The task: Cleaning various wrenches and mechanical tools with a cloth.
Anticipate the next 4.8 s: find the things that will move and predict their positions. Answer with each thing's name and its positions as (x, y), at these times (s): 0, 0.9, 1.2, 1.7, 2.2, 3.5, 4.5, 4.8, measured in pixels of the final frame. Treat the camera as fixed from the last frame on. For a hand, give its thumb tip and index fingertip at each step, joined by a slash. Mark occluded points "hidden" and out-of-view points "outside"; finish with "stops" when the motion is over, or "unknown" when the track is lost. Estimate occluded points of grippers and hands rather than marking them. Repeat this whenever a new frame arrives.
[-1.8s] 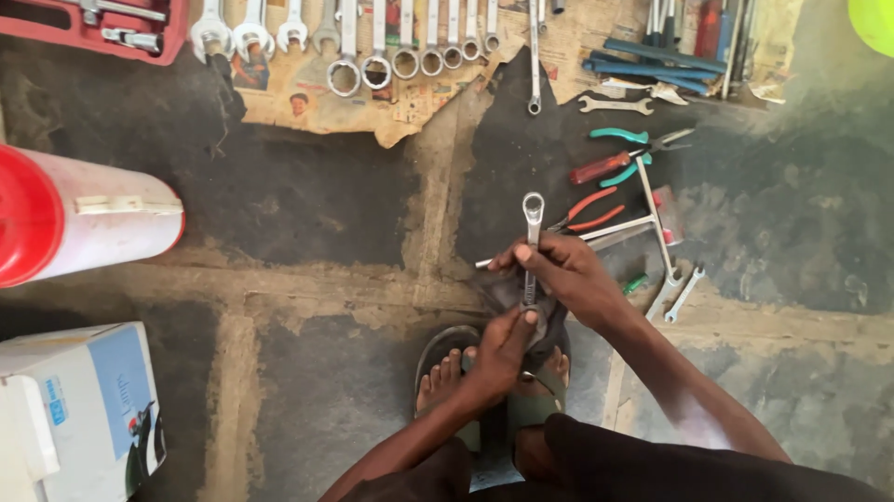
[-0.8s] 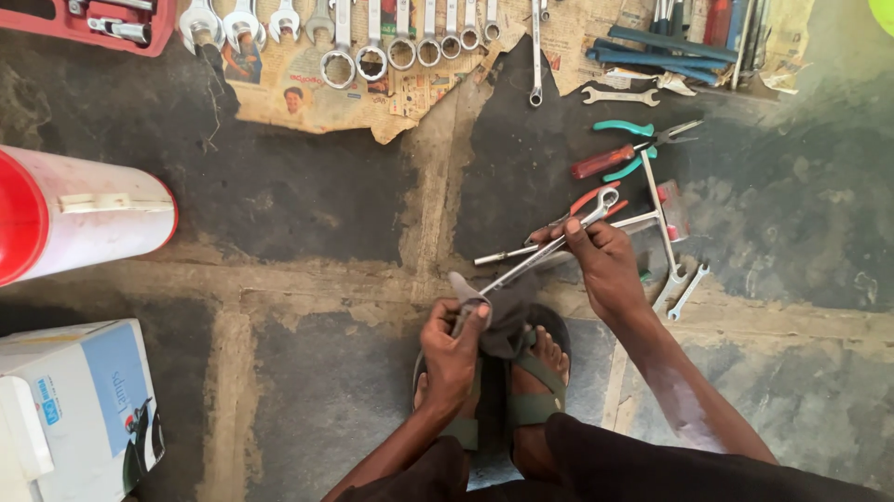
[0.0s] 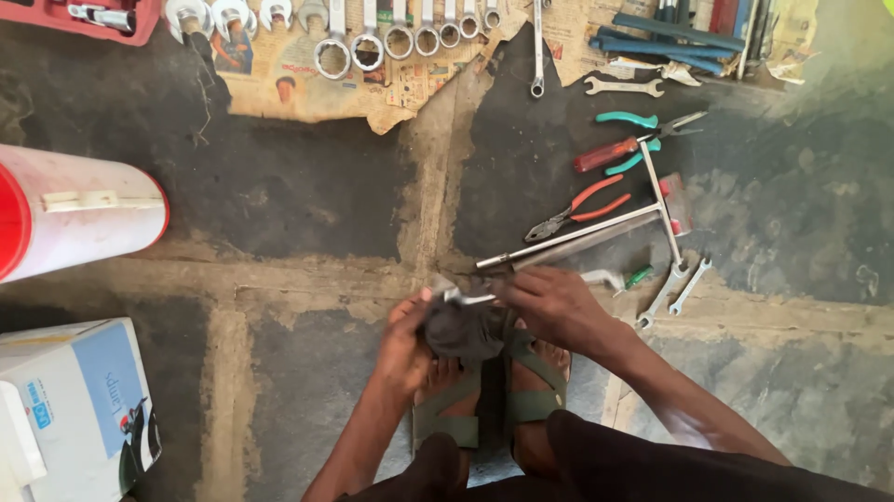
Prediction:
silver double-ended ring wrench: (534, 289) (518, 339) (519, 338) (531, 321) (540, 315) (521, 342) (529, 361) (524, 366)
dark grey cloth: (462, 325) (454, 273) (458, 265) (408, 267) (425, 286) (439, 263) (461, 248) (462, 249)
left hand: (426, 293)/(438, 298) (450, 308)/(444, 279) (459, 304)/(457, 255) (393, 282)/(381, 242) (421, 310)/(412, 281) (445, 308)/(442, 310) (471, 295)/(460, 292) (467, 303)/(481, 283)
right hand: (517, 303)/(494, 285) (501, 338)/(502, 362) (507, 339)/(510, 344) (519, 321)/(523, 315) (522, 310)/(522, 305) (498, 344)/(506, 339) (509, 301)/(508, 336) (501, 303)/(502, 332)

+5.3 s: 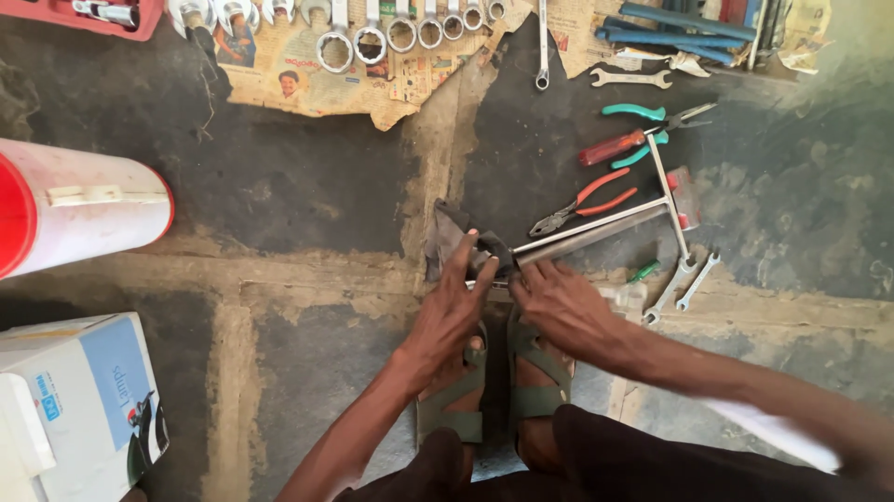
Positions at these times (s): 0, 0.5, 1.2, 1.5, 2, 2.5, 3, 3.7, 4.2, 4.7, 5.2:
silver double-ended ring wrench: (548, 289) (499, 321) (532, 265) (509, 319) (536, 298) (522, 313) (515, 314) (518, 317) (525, 313) (528, 319) (547, 308)
dark grey cloth: (465, 248) (456, 276) (436, 267) (448, 280) (426, 271) (448, 284) (451, 287) (448, 282) (434, 257) (442, 245) (396, 287)
left hand: (460, 296)/(491, 256) (450, 306)/(411, 231) (497, 318)/(477, 247) (374, 262)/(406, 215) (388, 286)/(387, 268) (451, 305)/(455, 285) (460, 292)/(472, 302) (460, 288)/(461, 290) (441, 301)/(438, 277) (447, 285)/(439, 263) (421, 335)/(418, 297)
right hand: (535, 303)/(523, 278) (506, 312)/(510, 343) (536, 283)/(521, 262) (505, 318)/(504, 333) (541, 298)/(532, 324) (515, 315)/(518, 323) (511, 317)/(515, 316) (511, 327)/(525, 333) (526, 319)/(525, 335) (527, 319)/(531, 341) (549, 307)/(548, 329)

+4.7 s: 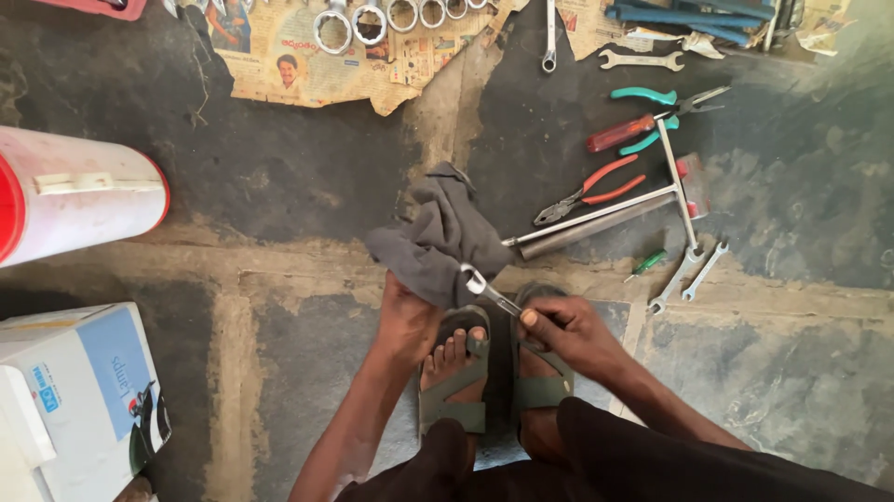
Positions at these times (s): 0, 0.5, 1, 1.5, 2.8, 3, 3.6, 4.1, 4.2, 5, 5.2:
silver double-ended ring wrench: (527, 315) (545, 304) (534, 323) (525, 325) (540, 269) (514, 299) (514, 328) (520, 321) (520, 324) (530, 341) (524, 335)
dark grey cloth: (439, 241) (392, 285) (414, 253) (436, 294) (460, 257) (458, 253) (409, 266) (407, 255) (406, 238) (406, 226) (413, 253)
left hand: (444, 282)/(436, 259) (418, 333)/(414, 295) (396, 339)/(397, 299) (480, 360)/(479, 312) (466, 299)/(475, 270) (442, 314)/(444, 277) (399, 292)/(391, 247) (397, 297)/(388, 237) (396, 293)/(387, 222) (416, 252)/(379, 212) (400, 290)/(392, 278)
right hand: (526, 315)/(530, 337) (548, 303)/(547, 326) (531, 323)/(539, 346) (518, 345)/(521, 324) (542, 278)/(538, 262) (517, 305)/(520, 308) (529, 336)/(526, 374) (536, 324)/(535, 366) (533, 326)/(533, 369) (550, 353)/(547, 397) (543, 344)/(540, 388)

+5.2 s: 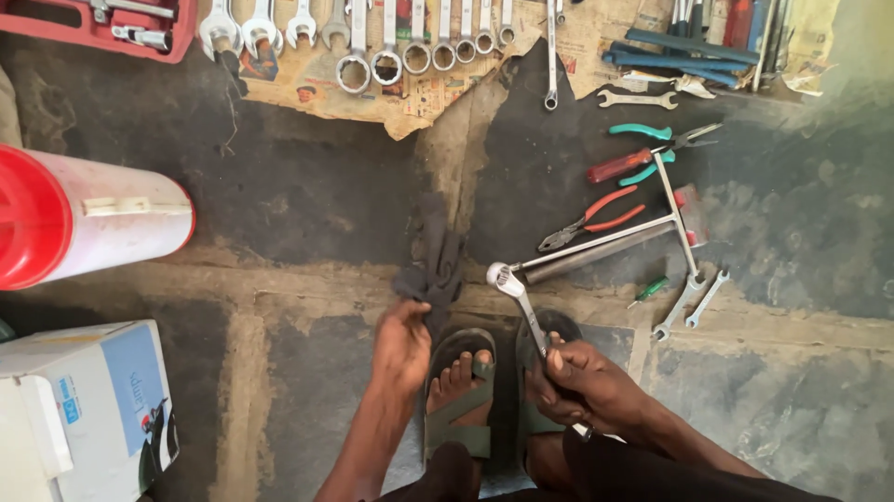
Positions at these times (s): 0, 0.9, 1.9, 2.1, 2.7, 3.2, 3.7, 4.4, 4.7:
silver double-ended ring wrench: (541, 347) (527, 357) (522, 345) (513, 349) (524, 341) (519, 346) (519, 343) (528, 330) (508, 360)
dark grey cloth: (433, 269) (471, 277) (457, 303) (438, 300) (473, 332) (459, 333) (452, 316) (406, 315) (454, 321)
left hand: (420, 304)/(412, 293) (467, 294)/(473, 279) (457, 301)/(453, 296) (420, 306)/(416, 294) (469, 324)/(470, 301) (449, 318)/(459, 316) (447, 306)/(451, 295) (388, 292)/(406, 287) (452, 309)/(453, 305)
right hand: (560, 355)/(556, 400) (530, 359)/(539, 394) (522, 352)/(536, 361) (517, 355)/(538, 360) (523, 349)/(545, 357) (519, 355)/(539, 360) (520, 350)/(538, 356) (528, 342)/(541, 329) (511, 363)/(517, 391)

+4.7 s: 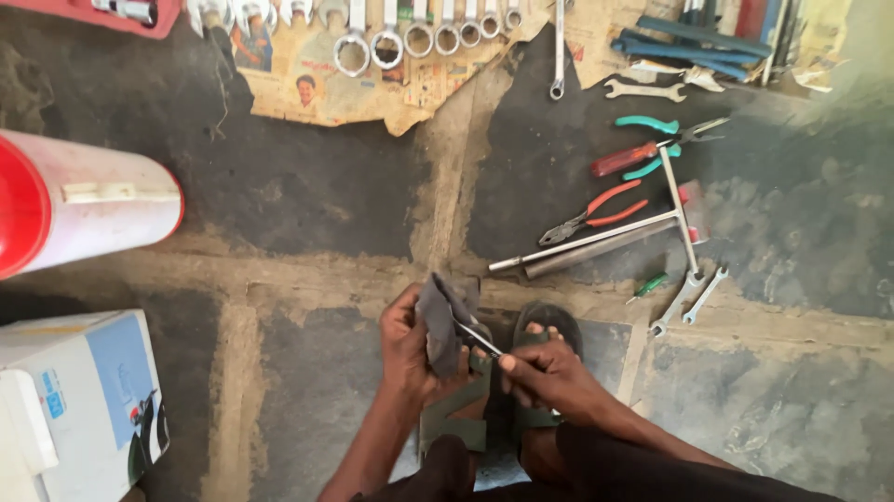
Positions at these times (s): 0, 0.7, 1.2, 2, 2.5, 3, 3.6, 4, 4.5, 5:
silver double-ended ring wrench: (501, 357) (527, 362) (518, 344) (524, 306) (583, 70) outside outside outside outside outside
dark grey cloth: (447, 318) (416, 305) (454, 320) (425, 293) (416, 284) (394, 254) (390, 237) stops
left hand: (445, 305)/(446, 301) (397, 322)/(397, 296) (449, 329)/(461, 289) (404, 305)/(414, 284) (433, 308)/(434, 291) (416, 275)/(408, 266) (423, 262)/(408, 255) stops
right hand: (505, 360)/(510, 388) (533, 363)/(531, 402) (516, 346)/(533, 361) (542, 315)/(543, 299) (581, 109)/(567, 124) outside/(541, 3) outside outside (515, 7)/(534, 7) (512, 11)/outside

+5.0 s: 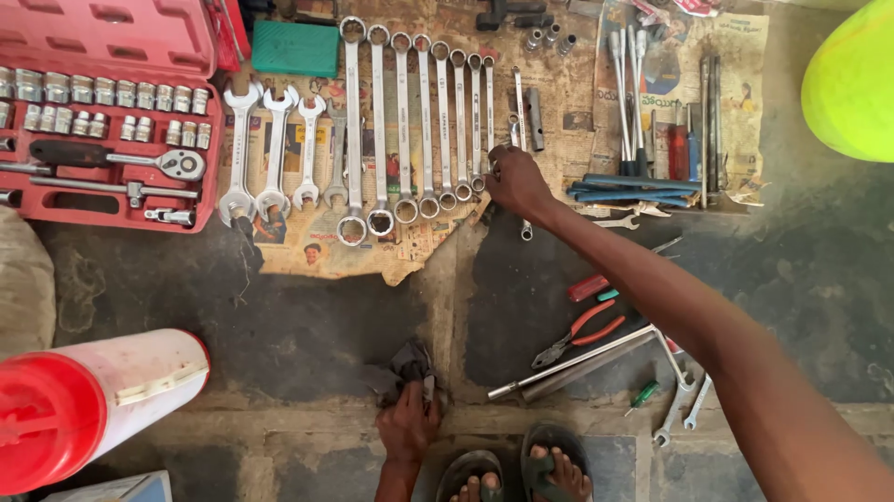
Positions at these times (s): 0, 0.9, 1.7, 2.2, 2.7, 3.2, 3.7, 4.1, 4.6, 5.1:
right hand: (484, 177)/(494, 165) (487, 191)/(480, 176) (498, 194)/(483, 174) (472, 209)/(458, 188) (468, 211)/(453, 187) (465, 207)/(442, 190) (463, 206)/(443, 189) (469, 211)/(443, 187) (503, 267)/(508, 241) (527, 221)/(544, 236)

